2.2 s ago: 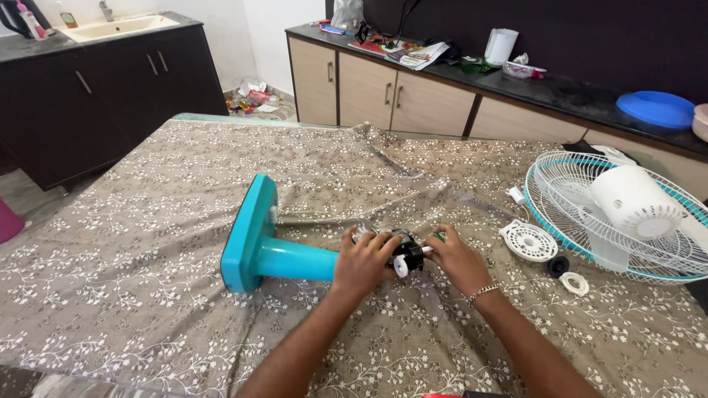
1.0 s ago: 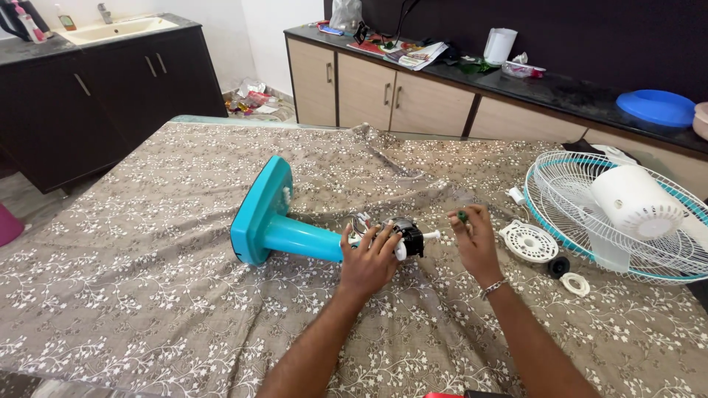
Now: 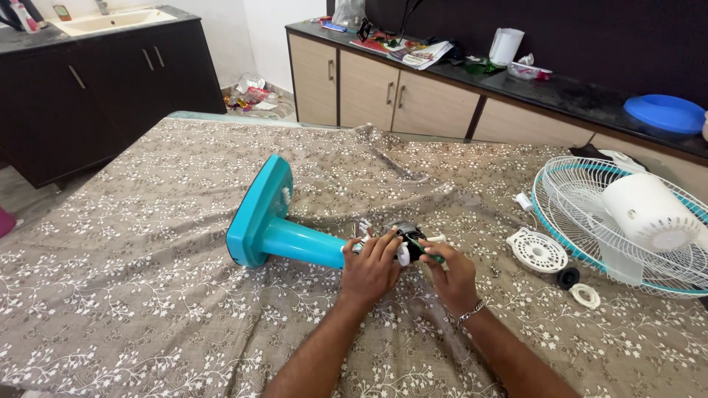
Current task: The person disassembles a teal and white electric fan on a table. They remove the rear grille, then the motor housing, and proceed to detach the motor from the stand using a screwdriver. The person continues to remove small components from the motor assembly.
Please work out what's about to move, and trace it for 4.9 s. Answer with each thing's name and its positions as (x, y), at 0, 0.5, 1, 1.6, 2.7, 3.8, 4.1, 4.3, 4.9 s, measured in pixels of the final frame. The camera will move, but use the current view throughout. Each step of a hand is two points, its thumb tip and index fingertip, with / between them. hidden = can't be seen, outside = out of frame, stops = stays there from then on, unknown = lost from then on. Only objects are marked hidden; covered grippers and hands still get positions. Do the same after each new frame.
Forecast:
green-handled screwdriver: (428, 254) (427, 253) (420, 248) (419, 250) (412, 255) (412, 253) (411, 256) (410, 251) (421, 266)
left hand: (395, 260)/(397, 237) (398, 262)/(398, 238) (400, 264)/(401, 241) (403, 268)/(402, 241) (397, 272)/(396, 247) (396, 275)/(396, 249) (397, 273)/(397, 249) (396, 273)/(397, 248) (392, 280)/(395, 227)
right hand: (422, 257)/(430, 247) (420, 258)/(429, 248) (423, 256)/(427, 249) (417, 266)/(420, 256) (410, 272)/(409, 265) (416, 264)/(412, 256) (412, 271)/(410, 263) (411, 268)/(407, 263) (424, 277)/(429, 271)

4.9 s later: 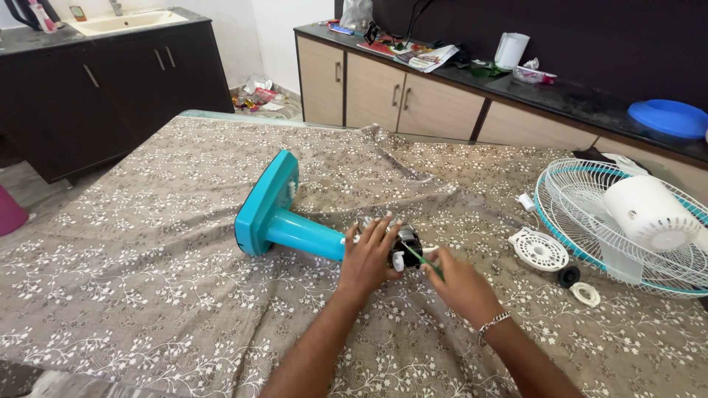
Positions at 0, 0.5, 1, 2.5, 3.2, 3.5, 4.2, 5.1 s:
green-handled screwdriver: (425, 261) (421, 277) (422, 265) (419, 265) (418, 258) (418, 263) (420, 261) (418, 250)
left hand: (396, 274)/(399, 222) (398, 281)/(404, 220) (396, 277)/(409, 220) stops
right hand: (427, 271)/(432, 266) (427, 271)/(416, 281) (423, 260)/(410, 265) (420, 259)/(412, 265) (421, 256)/(413, 262) (420, 260)/(415, 267) (421, 256)/(416, 263) (417, 255)/(424, 260)

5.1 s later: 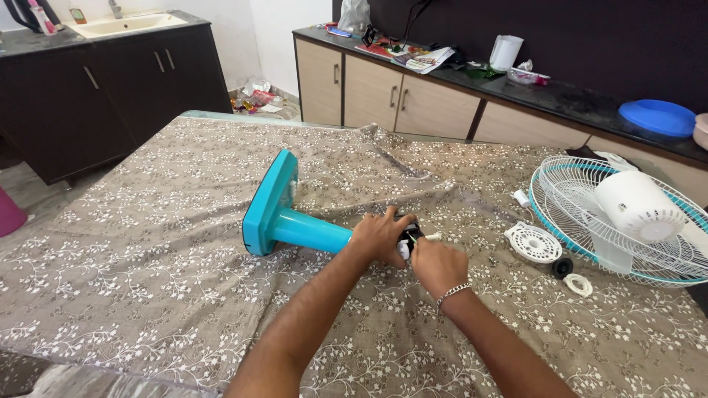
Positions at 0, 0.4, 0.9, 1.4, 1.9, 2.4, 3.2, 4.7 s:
right hand: (416, 247)/(423, 253) (416, 243)/(425, 243) (417, 257)/(421, 257) (416, 249)/(419, 249) (416, 247)/(418, 243) (413, 249)/(420, 239) (420, 257)/(422, 250) (415, 269)/(416, 258)

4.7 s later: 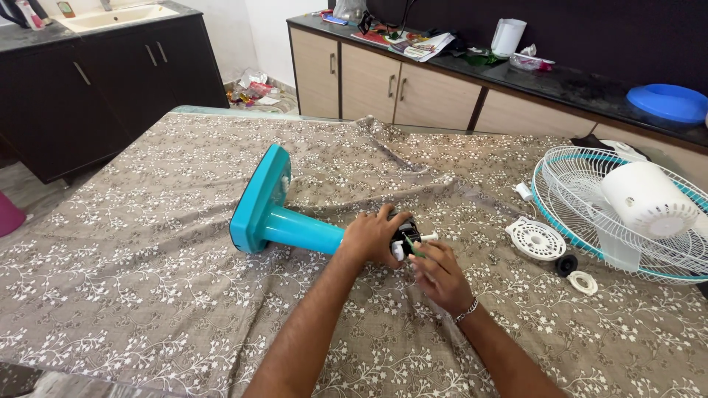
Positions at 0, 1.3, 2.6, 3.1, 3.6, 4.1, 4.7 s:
green-handled screwdriver: (416, 250) (412, 245) (440, 249) (439, 255) (438, 260) (447, 258) (455, 261)
left hand: (396, 271)/(408, 213) (385, 274)/(403, 218) (385, 259)/(405, 237) (385, 257)/(406, 242) (390, 258)/(404, 246) (394, 253)/(404, 246) (401, 252)/(409, 241)
right hand: (413, 270)/(414, 259) (401, 251)/(411, 241) (428, 247)/(428, 245) (427, 251)/(429, 249) (426, 254)/(427, 253) (438, 255)/(432, 249) (456, 248)/(444, 256)

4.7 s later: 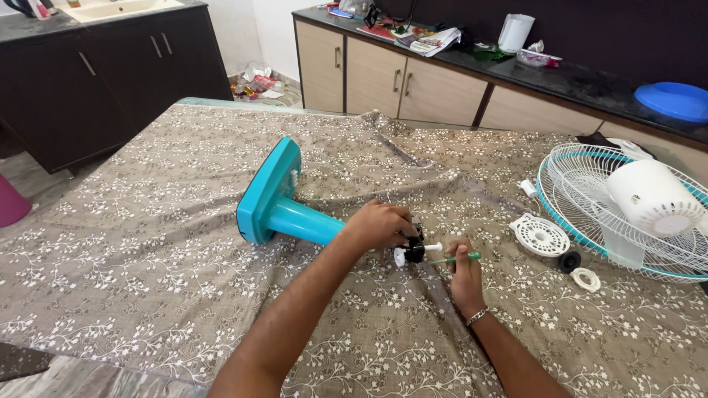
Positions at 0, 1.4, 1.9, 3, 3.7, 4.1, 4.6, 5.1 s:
green-handled screwdriver: (459, 258) (421, 274) (420, 270) (415, 277) (422, 286) (431, 293) (422, 280) (422, 282)
right hand: (460, 245)/(447, 252) (425, 266)/(408, 268) (421, 258)/(410, 266) (413, 260)/(409, 259) (410, 265)/(420, 269) (427, 258)/(426, 264) (427, 263)/(412, 253) (424, 270)/(412, 258)

